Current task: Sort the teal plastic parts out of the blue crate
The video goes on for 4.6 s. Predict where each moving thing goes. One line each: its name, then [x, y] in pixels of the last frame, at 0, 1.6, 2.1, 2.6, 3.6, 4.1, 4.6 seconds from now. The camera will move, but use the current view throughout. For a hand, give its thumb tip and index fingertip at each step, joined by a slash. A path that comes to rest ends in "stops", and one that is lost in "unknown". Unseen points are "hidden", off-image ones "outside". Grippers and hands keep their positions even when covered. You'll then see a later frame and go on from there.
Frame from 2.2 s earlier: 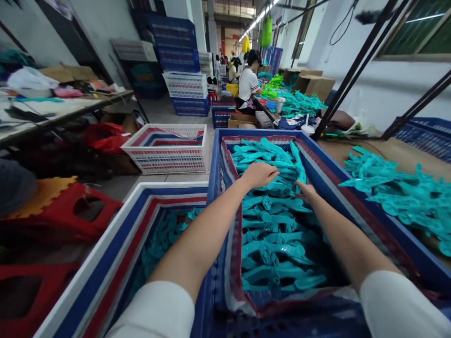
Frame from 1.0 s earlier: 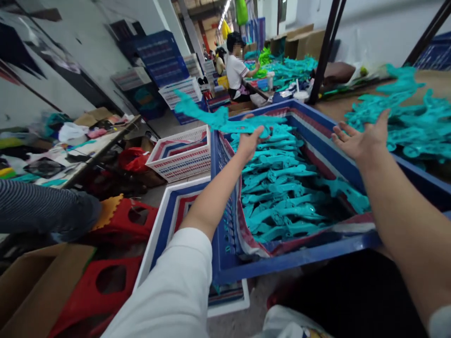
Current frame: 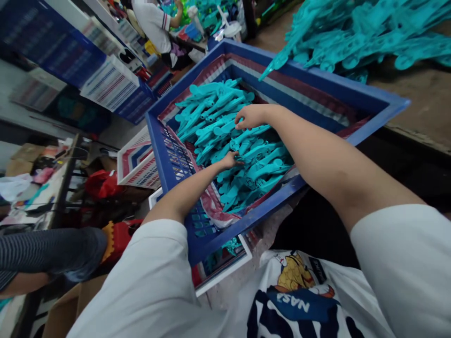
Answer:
teal plastic part: hidden hidden hidden hidden [169, 82] [136, 178] hidden
left hand: [248, 159]/[240, 155] [158, 97]/[154, 94] unknown
right hand: [235, 131]/[237, 128] [242, 99]/[250, 101] [241, 131]/[247, 123] [240, 118]/[244, 109] [231, 43]/[224, 54] [252, 73]/[255, 75] [249, 119]/[250, 115]

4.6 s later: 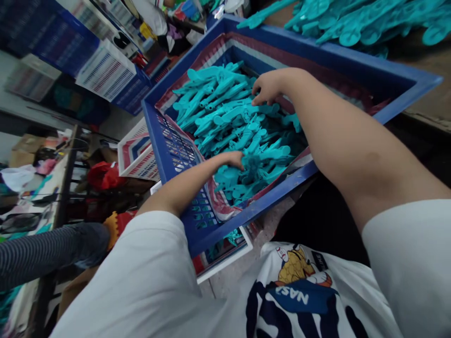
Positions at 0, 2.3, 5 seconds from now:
right hand: [252, 105]/[253, 101] [246, 100]/[257, 107] [221, 69]/[224, 66]

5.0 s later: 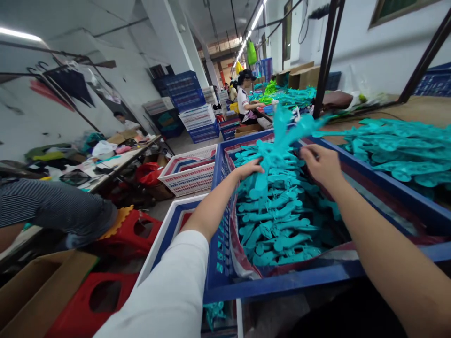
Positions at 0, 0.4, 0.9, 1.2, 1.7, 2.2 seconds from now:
bunch of teal plastic parts: [276, 150] [257, 137] [261, 141] [207, 139] [249, 134] [248, 146]
teal plastic part: hidden [256, 119] [293, 139] hidden hidden hidden
left hand: [267, 166]/[271, 156] [270, 151]/[262, 145] [286, 159]/[270, 142] [225, 128]/[232, 127] [276, 147]/[270, 147] [284, 153]/[278, 146]
right hand: [297, 154]/[297, 151] [273, 178]/[277, 155] [305, 149]/[294, 152] unknown

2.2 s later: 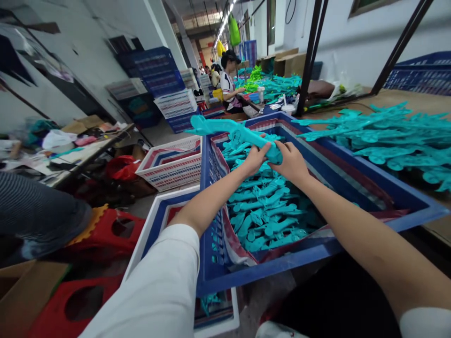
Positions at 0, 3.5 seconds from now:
left hand: [275, 141]/[269, 134] [407, 97]/[385, 88]
right hand: [270, 162]/[272, 141] [421, 201]/[450, 222]

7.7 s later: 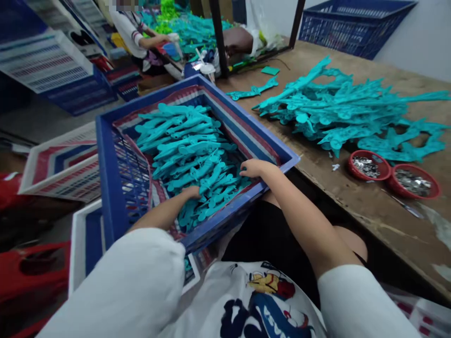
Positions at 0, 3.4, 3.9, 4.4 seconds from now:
right hand: [241, 173]/[241, 169] [284, 78]/[279, 87] [256, 161]/[258, 159] [258, 151]/[261, 154]

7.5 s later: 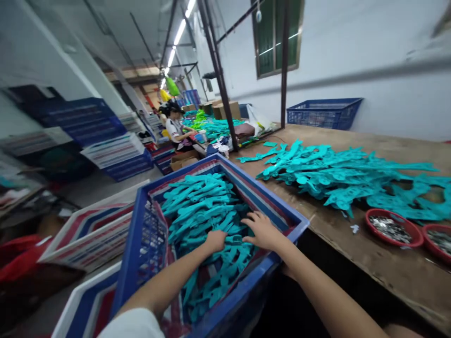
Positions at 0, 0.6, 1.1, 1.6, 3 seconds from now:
teal plastic part: hidden [174, 233] [63, 280] hidden hidden
teal plastic part: hidden [178, 231] [287, 159] hidden hidden
left hand: [229, 247]/[231, 242] [211, 283]/[202, 239] outside/[89, 293] [143, 269]/[142, 255] [239, 245]/[241, 239]
right hand: [245, 244]/[241, 225] [205, 289]/[196, 263] [275, 177]/[259, 179] [250, 243]/[248, 235] [252, 229]/[255, 209]

